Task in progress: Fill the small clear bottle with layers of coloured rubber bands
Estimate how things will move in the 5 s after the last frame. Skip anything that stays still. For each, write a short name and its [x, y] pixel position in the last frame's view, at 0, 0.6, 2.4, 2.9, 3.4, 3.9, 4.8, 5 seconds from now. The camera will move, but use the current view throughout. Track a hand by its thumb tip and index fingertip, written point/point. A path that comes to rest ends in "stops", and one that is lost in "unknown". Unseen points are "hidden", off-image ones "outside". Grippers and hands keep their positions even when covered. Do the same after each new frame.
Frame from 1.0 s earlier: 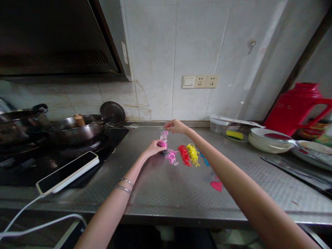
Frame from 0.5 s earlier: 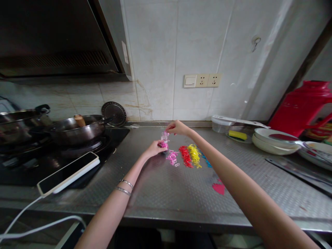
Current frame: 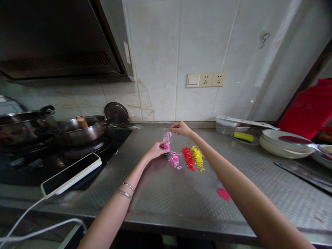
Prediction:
pinch of pink rubber bands: hidden hidden hidden [176, 155] [176, 153] [174, 141] [168, 133] [168, 134]
right hand: [171, 131]/[170, 132] [171, 142]/[172, 142] [177, 143]/[174, 144] [177, 159]/[175, 154] [178, 153]/[176, 154] [177, 141]/[175, 142] [169, 133]/[167, 135] [169, 134]/[167, 135]

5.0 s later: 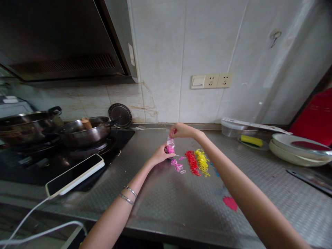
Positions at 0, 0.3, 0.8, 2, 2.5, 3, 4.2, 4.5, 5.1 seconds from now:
pinch of pink rubber bands: hidden hidden hidden hidden hidden [179, 167] [178, 164] [178, 163] [178, 144]
right hand: [173, 137]/[171, 138] [176, 136]/[173, 136] [185, 159]/[182, 158] [175, 136]/[169, 135] [179, 155]/[175, 152] [184, 161]/[178, 161] [181, 167]/[178, 165] [182, 166]/[179, 167] [182, 146]/[179, 146]

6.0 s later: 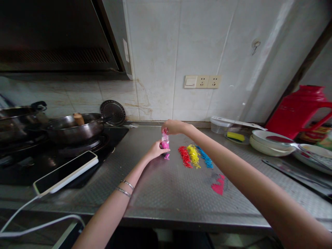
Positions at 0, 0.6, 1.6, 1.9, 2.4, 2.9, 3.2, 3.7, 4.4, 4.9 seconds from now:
small clear bottle: [165, 145] [165, 144] [162, 141] [162, 142] [162, 143] [163, 143] [164, 143] [163, 144] [163, 143] [182, 134]
pinch of pink rubber bands: [167, 157] [167, 157] [168, 156] [169, 154] [169, 154] [172, 150] [168, 130] [165, 132] hidden hidden
left hand: [170, 151]/[167, 145] [170, 151]/[167, 145] [167, 147]/[165, 142] [167, 147]/[164, 142] [167, 148]/[165, 143] [167, 149]/[165, 143] [167, 149]/[166, 144] [168, 150]/[166, 145] [168, 150]/[166, 143] [164, 140]/[164, 138]
right hand: [168, 132]/[163, 134] [170, 132]/[164, 134] [167, 160]/[168, 156] [169, 157]/[170, 157] [169, 156]/[170, 156] [173, 150]/[173, 153] [171, 130]/[170, 132] [168, 132]/[164, 134] [163, 145]/[164, 143] [181, 135]/[184, 135]

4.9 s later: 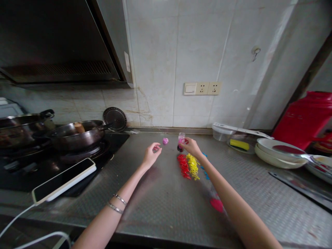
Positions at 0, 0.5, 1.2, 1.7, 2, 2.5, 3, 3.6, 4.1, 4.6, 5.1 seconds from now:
pinch of red rubber bands: hidden hidden [184, 160] [179, 159] [179, 155] [179, 135] [184, 131] [184, 136] hidden hidden hidden
left hand: [161, 149]/[161, 147] [172, 157]/[174, 157] [186, 160]/[183, 157] [181, 158]/[181, 158] [181, 154]/[181, 155] [181, 133]/[180, 134] [185, 129]/[184, 129] [184, 133]/[183, 133] [180, 144]/[179, 146] [187, 157]/[182, 155] [184, 156]/[184, 157]

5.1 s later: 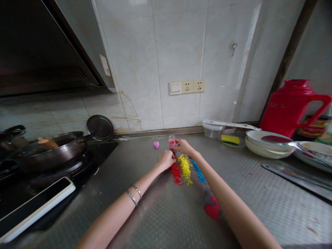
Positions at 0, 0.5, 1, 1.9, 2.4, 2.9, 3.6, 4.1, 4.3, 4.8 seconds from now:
pinch of red rubber bands: [174, 164] [170, 162] [172, 134] [173, 138] hidden hidden hidden hidden hidden hidden
left hand: [175, 160]/[175, 160] [172, 159]/[172, 159] [170, 134]/[170, 135] [173, 137]/[173, 136] [171, 135]/[172, 133] [172, 145]/[170, 138] [170, 146]/[170, 143] stops
right hand: [172, 148]/[174, 146] [172, 148]/[174, 146] [172, 148]/[173, 146] [172, 148]/[173, 146] [172, 148]/[173, 145] [170, 149]/[170, 145] [178, 161]/[175, 158] [178, 169]/[176, 170] [177, 168]/[176, 171] [175, 166]/[174, 169]

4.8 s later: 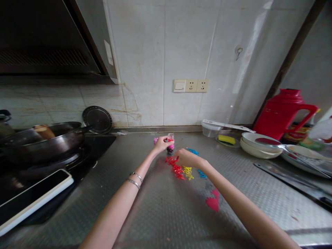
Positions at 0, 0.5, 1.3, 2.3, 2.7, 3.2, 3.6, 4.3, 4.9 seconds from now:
pinch of red rubber bands: [176, 158] [174, 133] [171, 135] hidden hidden hidden hidden hidden hidden
pinch of red rubber bands: hidden hidden hidden [172, 159] [171, 158] [173, 152] [174, 130] [171, 136] [170, 137]
right hand: [178, 162]/[177, 164] [176, 136]/[174, 136] [175, 133]/[170, 134] [173, 163]/[168, 160] [174, 161]/[171, 162] [174, 156]/[171, 157] [174, 131]/[173, 131] [173, 134]/[172, 133] [171, 138]/[169, 137]

